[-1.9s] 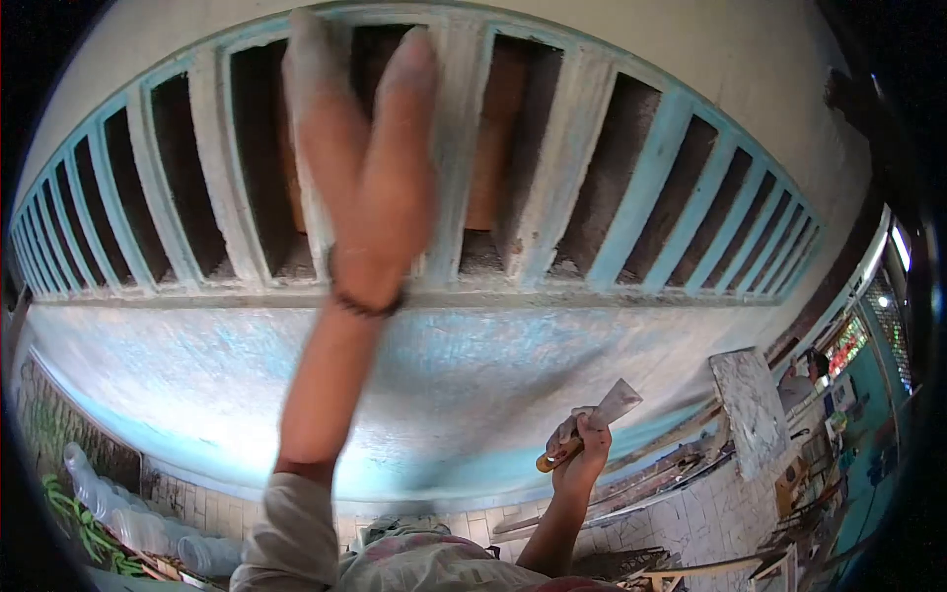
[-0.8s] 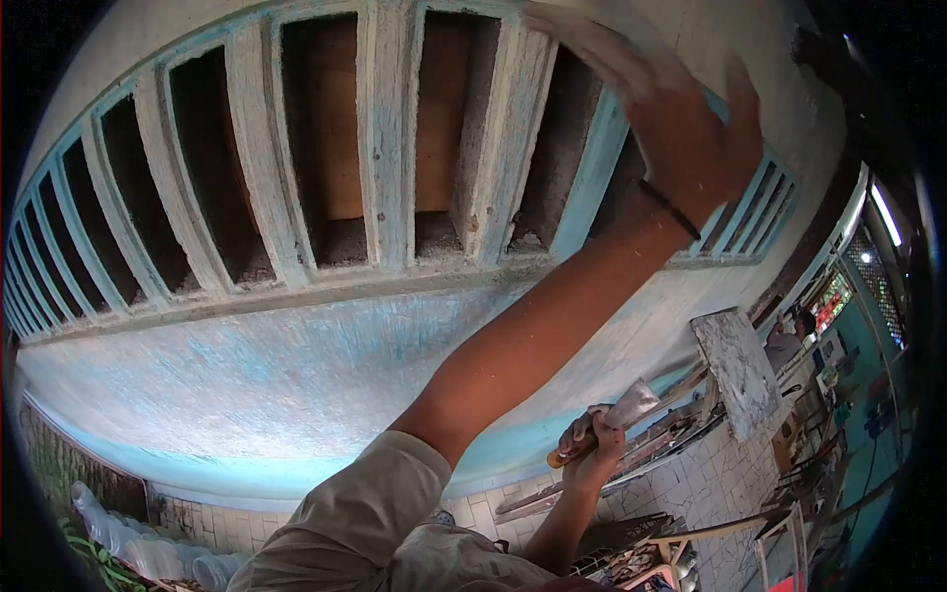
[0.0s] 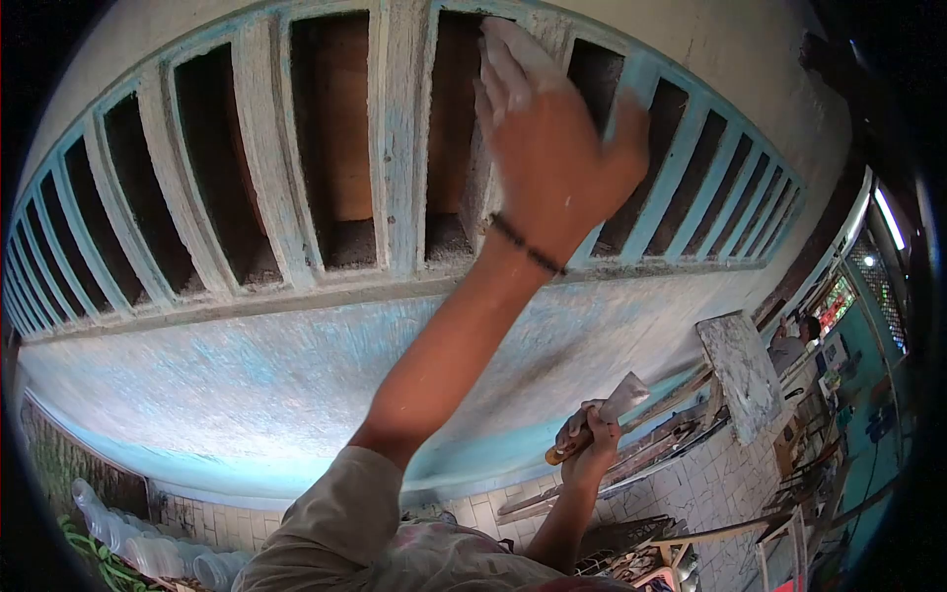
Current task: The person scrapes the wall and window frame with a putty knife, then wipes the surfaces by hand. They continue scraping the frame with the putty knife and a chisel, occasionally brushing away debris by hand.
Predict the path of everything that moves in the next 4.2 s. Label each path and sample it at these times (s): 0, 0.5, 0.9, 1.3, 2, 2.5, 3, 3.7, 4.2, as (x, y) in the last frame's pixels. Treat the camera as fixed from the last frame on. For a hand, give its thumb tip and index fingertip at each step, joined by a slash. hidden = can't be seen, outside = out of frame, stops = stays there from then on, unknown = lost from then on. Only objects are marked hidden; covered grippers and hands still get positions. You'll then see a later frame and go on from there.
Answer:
putty knife with yellow handle: (604, 414) (597, 411) (581, 405) (605, 403) (560, 287) (560, 270) (562, 267) (555, 285) (552, 288)
left hand: (600, 79)/(537, 32) (559, 233)/(552, 149) (622, 189)/(644, 127) (544, 357)/(568, 329) (532, 299)/(564, 279) (534, 306)/(565, 270) (539, 302)/(560, 260) (535, 315)/(533, 301) (536, 310)/(521, 304)
right hand: (594, 409)/(588, 406) (587, 403)/(578, 402) (572, 414)/(588, 393) (602, 417)/(610, 389) (557, 327)/(569, 293) (550, 323)/(560, 291) (552, 313)/(566, 278) (554, 316)/(567, 276) (548, 317)/(557, 283)

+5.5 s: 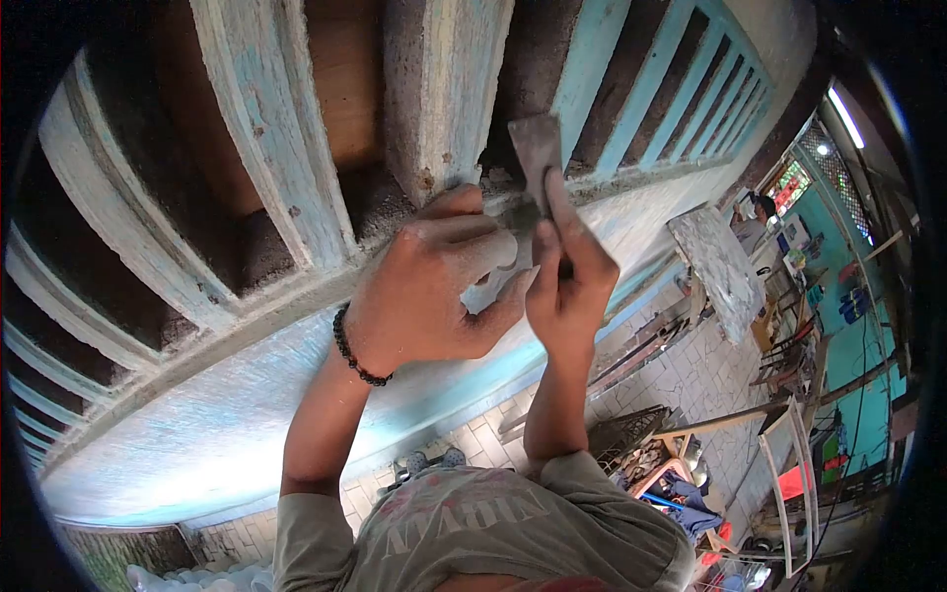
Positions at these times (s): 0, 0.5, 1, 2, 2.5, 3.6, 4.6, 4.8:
putty knife with yellow handle: (543, 185) (561, 133) (557, 146) (554, 140) (569, 101) (570, 93) (585, 71) (593, 32)
left hand: (520, 273)/(493, 275) (518, 278)/(493, 277) (520, 278)/(495, 276) (515, 269)/(492, 271) (514, 270)/(497, 271) (507, 269)/(482, 270) (483, 281)/(477, 279) (484, 282)/(478, 279)
right hand: (547, 225)/(554, 179) (568, 182)/(572, 130) (565, 198)/(574, 145) (564, 193)/(576, 140) (578, 158)/(583, 105) (548, 150)/(572, 82) (558, 111)/(584, 47) (563, 77)/(586, 14)

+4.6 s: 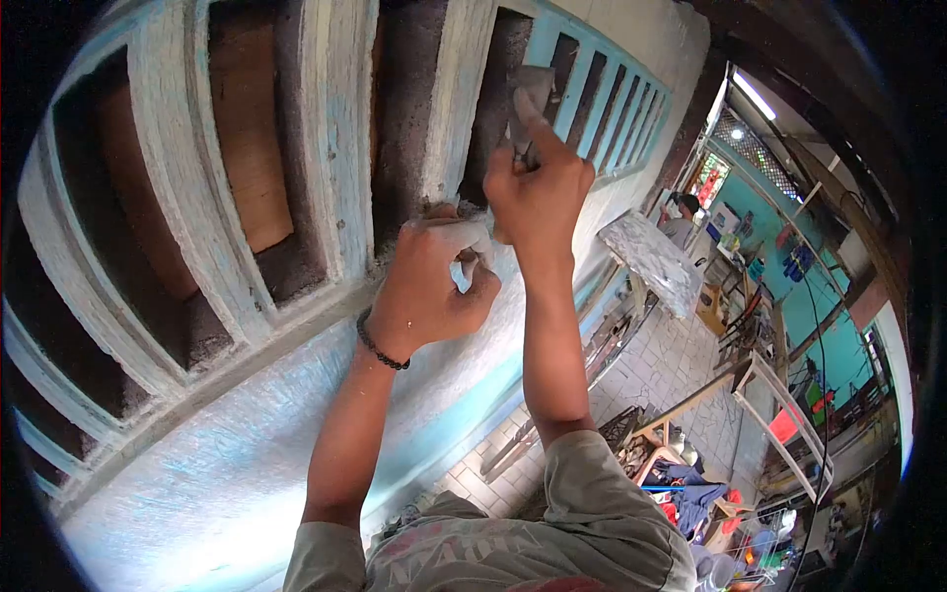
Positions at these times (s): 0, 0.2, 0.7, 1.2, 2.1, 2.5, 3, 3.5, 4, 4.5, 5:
putty knife with yellow handle: (525, 118) (529, 91) (534, 85) (539, 80) (509, 156) (513, 149) (517, 143) (526, 112) (527, 117) (535, 106) (543, 92)
left hand: (477, 270)/(473, 269) (477, 272)/(473, 270) (475, 269)/(475, 267) (475, 270)/(475, 267) (473, 263)/(475, 260) (462, 271)/(471, 266) (469, 264)/(475, 267) (491, 276)/(483, 275) (498, 274)/(502, 255) stops
right hand: (511, 147)/(523, 102) (513, 124)/(523, 79) (521, 110)/(533, 61) (526, 98)/(539, 51) (516, 184)/(518, 143) (517, 174)/(523, 129) (519, 172)/(525, 128) (527, 139)/(534, 96) (537, 150)/(534, 105) (539, 126)/(539, 86) (548, 113)/(544, 77)

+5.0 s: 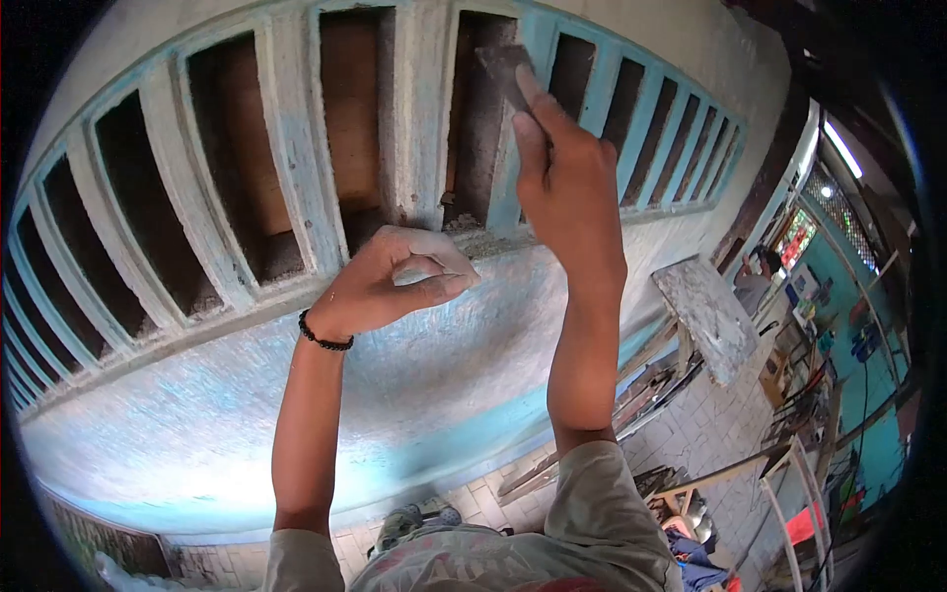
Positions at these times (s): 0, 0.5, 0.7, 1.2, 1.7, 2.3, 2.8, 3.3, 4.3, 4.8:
putty knife with yellow handle: (518, 98) (528, 85) (527, 76) (522, 150) (532, 192) (514, 192) (528, 159) (530, 151) (537, 130) (540, 117)
left hand: (456, 288)/(470, 278) (454, 294)/(468, 280) (454, 297)/(468, 283) (457, 294)/(468, 281) (461, 296)/(468, 281) (465, 301)/(468, 284) (457, 283)/(450, 277) (461, 278)/(444, 278) stops
right hand: (521, 120)/(522, 81) (534, 101)/(530, 59) (530, 88)/(526, 44) (525, 175)/(523, 128) (526, 199)/(539, 162) (509, 167)/(501, 170) (523, 131)/(517, 134) (528, 118)/(522, 120) (531, 100)/(530, 101) (537, 75)/(538, 74)

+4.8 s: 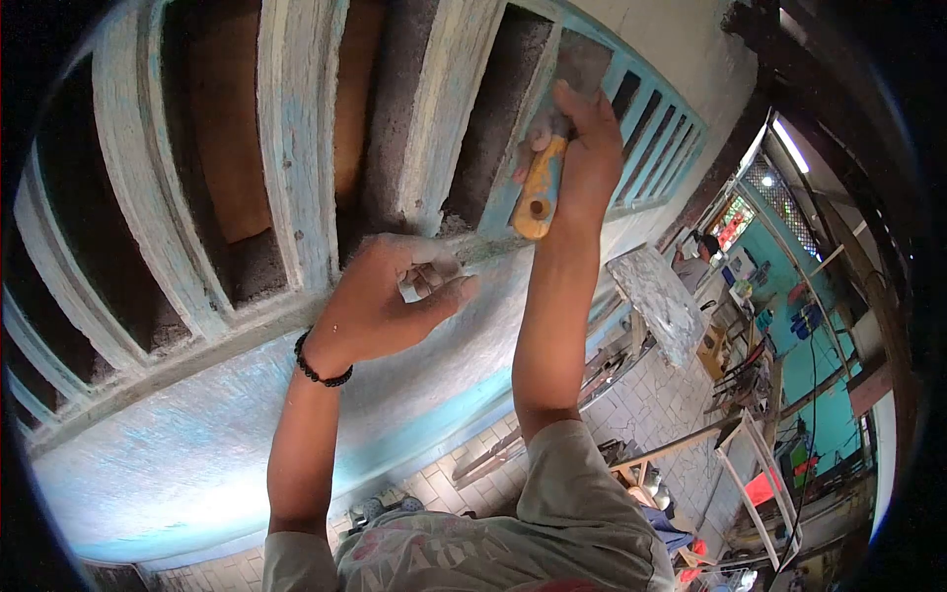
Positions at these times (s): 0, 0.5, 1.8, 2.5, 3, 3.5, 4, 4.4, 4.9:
putty knife with yellow handle: (561, 129) (551, 139) (572, 141) (549, 167) (497, 288) (507, 258) (502, 280) (519, 241) (528, 223)
right hand: (568, 87)/(563, 84) (553, 96)/(552, 85) (570, 97)/(559, 98) (557, 103)/(541, 100) (494, 249)/(488, 259) (503, 223)/(499, 226) (499, 243)/(495, 253) (516, 202)/(511, 208) (526, 185)/(520, 194)

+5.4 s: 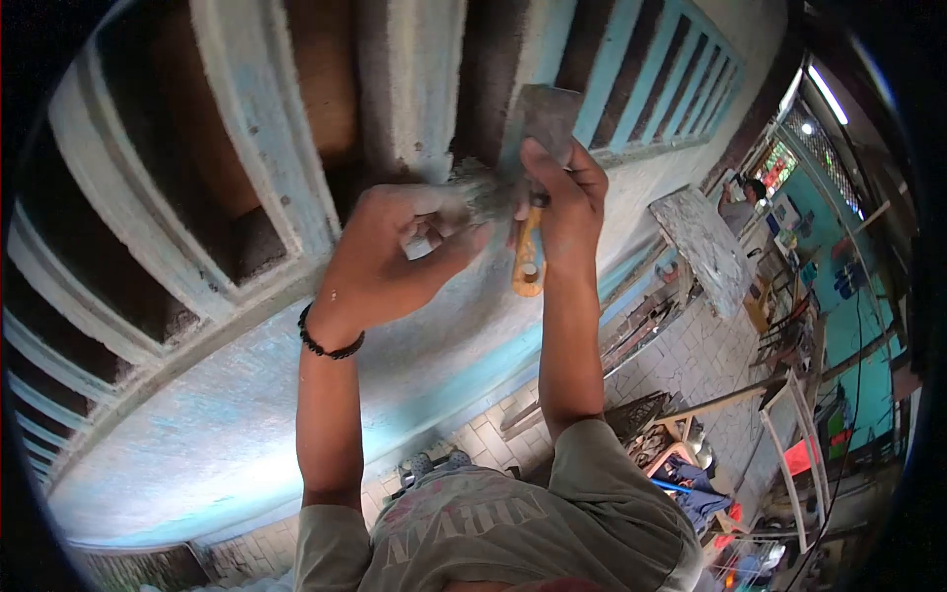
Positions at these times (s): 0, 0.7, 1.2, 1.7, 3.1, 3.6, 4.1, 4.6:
putty knife with yellow handle: (537, 189) (522, 250) (524, 237) (517, 246) (536, 229) (511, 221) (500, 214) (497, 218)
right hand: (529, 143)/(523, 150) (511, 215)/(504, 229) (516, 198)/(508, 213) (509, 206)/(503, 224) (529, 238)/(525, 220) (517, 239)/(524, 197) (503, 237)/(500, 192) (504, 253)/(493, 226)

